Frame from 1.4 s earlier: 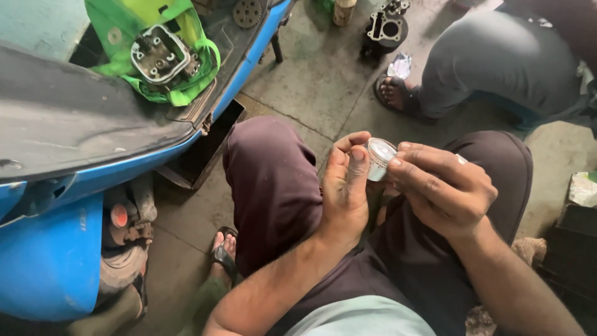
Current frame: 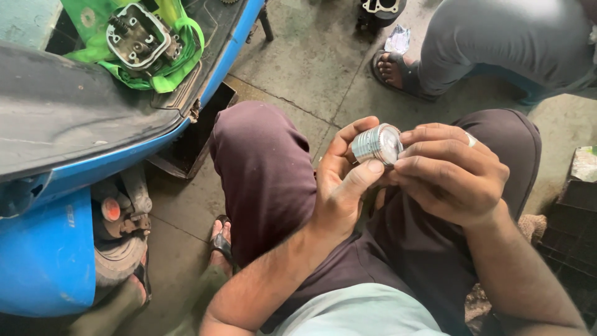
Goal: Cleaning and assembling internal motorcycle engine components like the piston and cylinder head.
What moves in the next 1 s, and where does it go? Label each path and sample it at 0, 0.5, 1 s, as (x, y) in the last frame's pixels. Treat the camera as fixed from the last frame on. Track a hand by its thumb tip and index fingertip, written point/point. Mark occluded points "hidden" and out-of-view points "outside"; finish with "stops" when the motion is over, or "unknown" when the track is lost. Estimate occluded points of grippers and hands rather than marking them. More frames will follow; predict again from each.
silver piston with ring: (377, 146) (380, 153) (381, 160)
left hand: (374, 163)/(372, 122) (375, 166)/(378, 126) (370, 162)/(381, 131)
right hand: (387, 172)/(401, 158) (389, 183)/(399, 144) (395, 182)/(393, 149)

